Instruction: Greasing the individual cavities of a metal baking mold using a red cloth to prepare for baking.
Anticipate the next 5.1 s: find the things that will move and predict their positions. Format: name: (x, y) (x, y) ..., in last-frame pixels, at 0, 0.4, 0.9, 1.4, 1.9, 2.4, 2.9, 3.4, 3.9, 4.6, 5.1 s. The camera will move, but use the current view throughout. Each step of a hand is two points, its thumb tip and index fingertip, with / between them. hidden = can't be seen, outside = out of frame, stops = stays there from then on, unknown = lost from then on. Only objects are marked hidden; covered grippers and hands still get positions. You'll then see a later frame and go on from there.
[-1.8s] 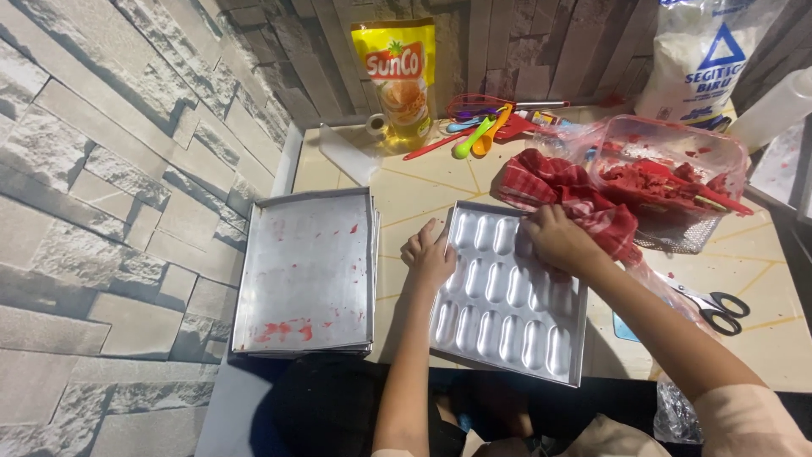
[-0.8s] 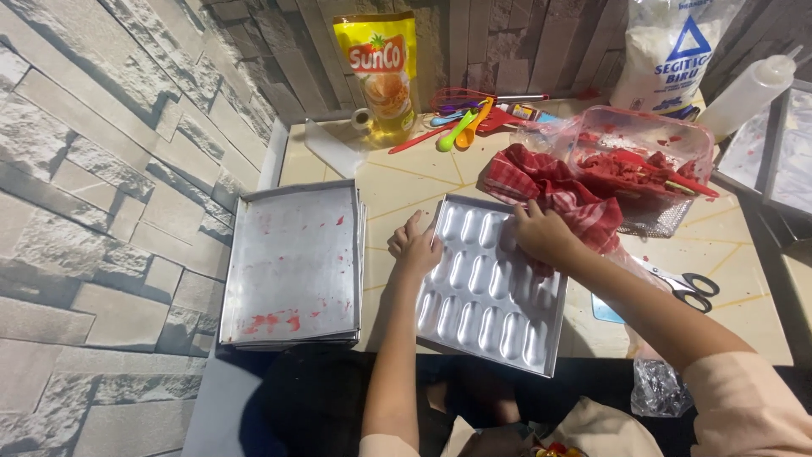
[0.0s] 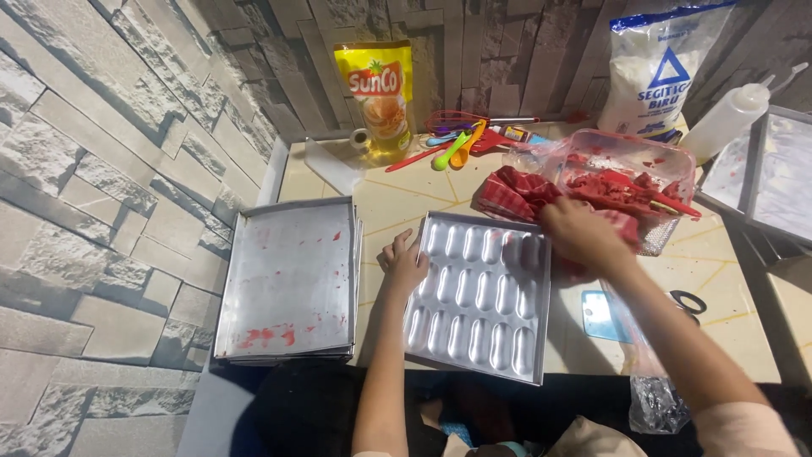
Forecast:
red checked cloth: (556, 211) (540, 211) (536, 213) (540, 212) (542, 215) (541, 221) (540, 215) (542, 217) (555, 226) (551, 209) (534, 214)
left hand: (423, 257)/(422, 240) (421, 256)/(421, 238) (422, 256)/(421, 239) (422, 257)/(424, 241) (422, 256)/(422, 245) (422, 257)/(422, 246) (422, 256)/(423, 244) (423, 257)/(423, 243) (419, 262)/(416, 249) (475, 228)/(472, 225) (455, 231)/(455, 231)
right hand: (553, 233)/(552, 219) (491, 258)/(498, 236) (486, 268)/(482, 255) (503, 247)/(500, 238) (511, 250)/(515, 247) (498, 280)/(499, 270) (509, 237)/(508, 236) (517, 260)/(518, 251) (557, 237)/(549, 228) (567, 242)/(571, 221) (483, 255)/(478, 235)

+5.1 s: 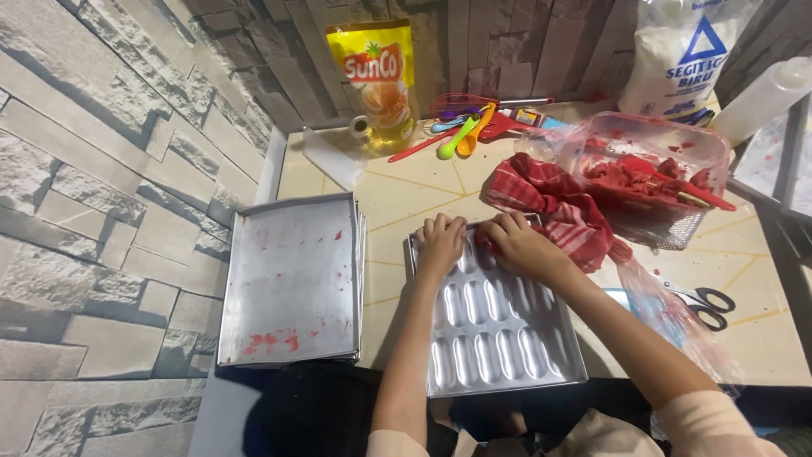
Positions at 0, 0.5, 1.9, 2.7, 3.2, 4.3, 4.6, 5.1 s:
red checked cloth: (549, 209) (559, 209) (566, 235) (572, 229) (569, 225) (574, 245) (564, 224) (565, 226)
right hand: (494, 254)/(488, 233) (517, 276)/(509, 254) (546, 345)/(540, 326) (539, 294)/(533, 279) (530, 274)/(535, 266) (530, 356)/(510, 337) (508, 253)/(506, 245) (487, 247)/(481, 242)

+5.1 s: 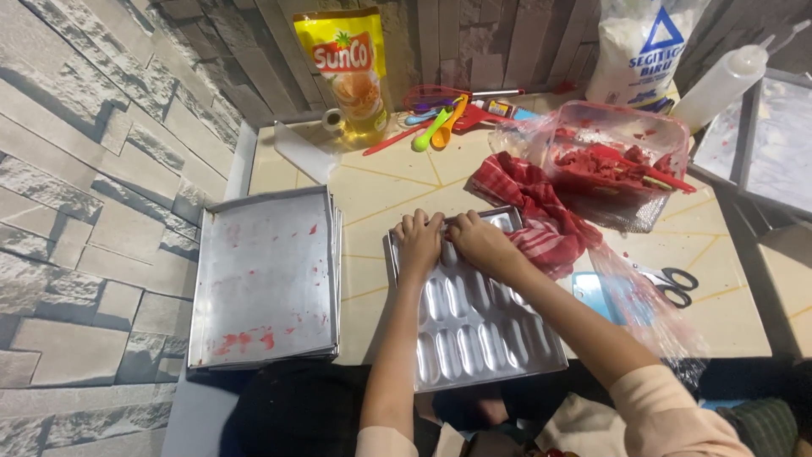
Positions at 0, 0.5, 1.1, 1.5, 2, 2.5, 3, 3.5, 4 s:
red checked cloth: (537, 213) (538, 216) (541, 209) (547, 228) (542, 207) (549, 226) (542, 211) (550, 231) (549, 221)
left hand: (441, 226)/(442, 223) (440, 225)/(442, 223) (441, 227)/(442, 224) (441, 227)/(442, 223) (441, 227)/(442, 223) (441, 229)/(443, 223) (442, 228)/(444, 223) (439, 223)/(438, 220) (398, 233)/(400, 231)
right hand: (462, 237)/(456, 232) (470, 255)/(462, 247) (500, 233)/(498, 228) (512, 347)/(512, 323) (496, 229)/(496, 225) (512, 330)/(502, 321) (490, 250)/(486, 238) (500, 327)/(488, 316) (503, 299)/(492, 277)

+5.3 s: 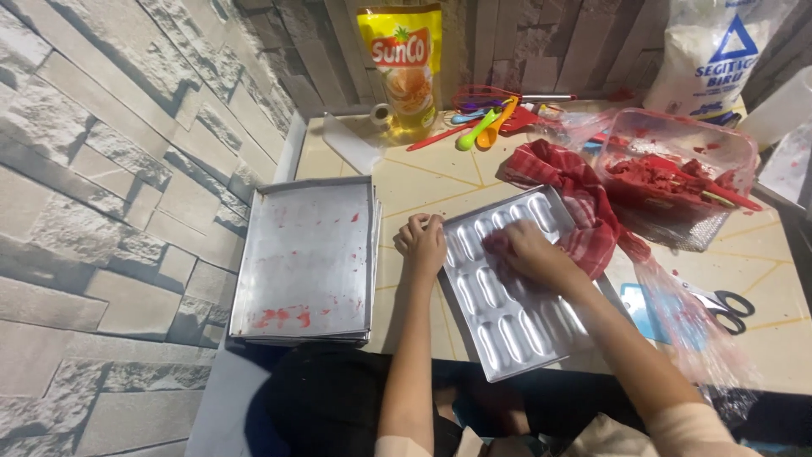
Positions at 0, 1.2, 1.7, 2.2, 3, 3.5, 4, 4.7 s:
red checked cloth: (571, 203) (561, 233) (557, 217) (563, 244) (562, 208) (570, 199) (587, 223) (577, 190)
right hand: (501, 255)/(504, 238) (491, 321)/(476, 302) (464, 275)/(456, 257) (503, 359)/(489, 356) (473, 262)/(467, 257) (496, 249)/(490, 233) (552, 336)/(545, 333) (512, 209)/(519, 200)

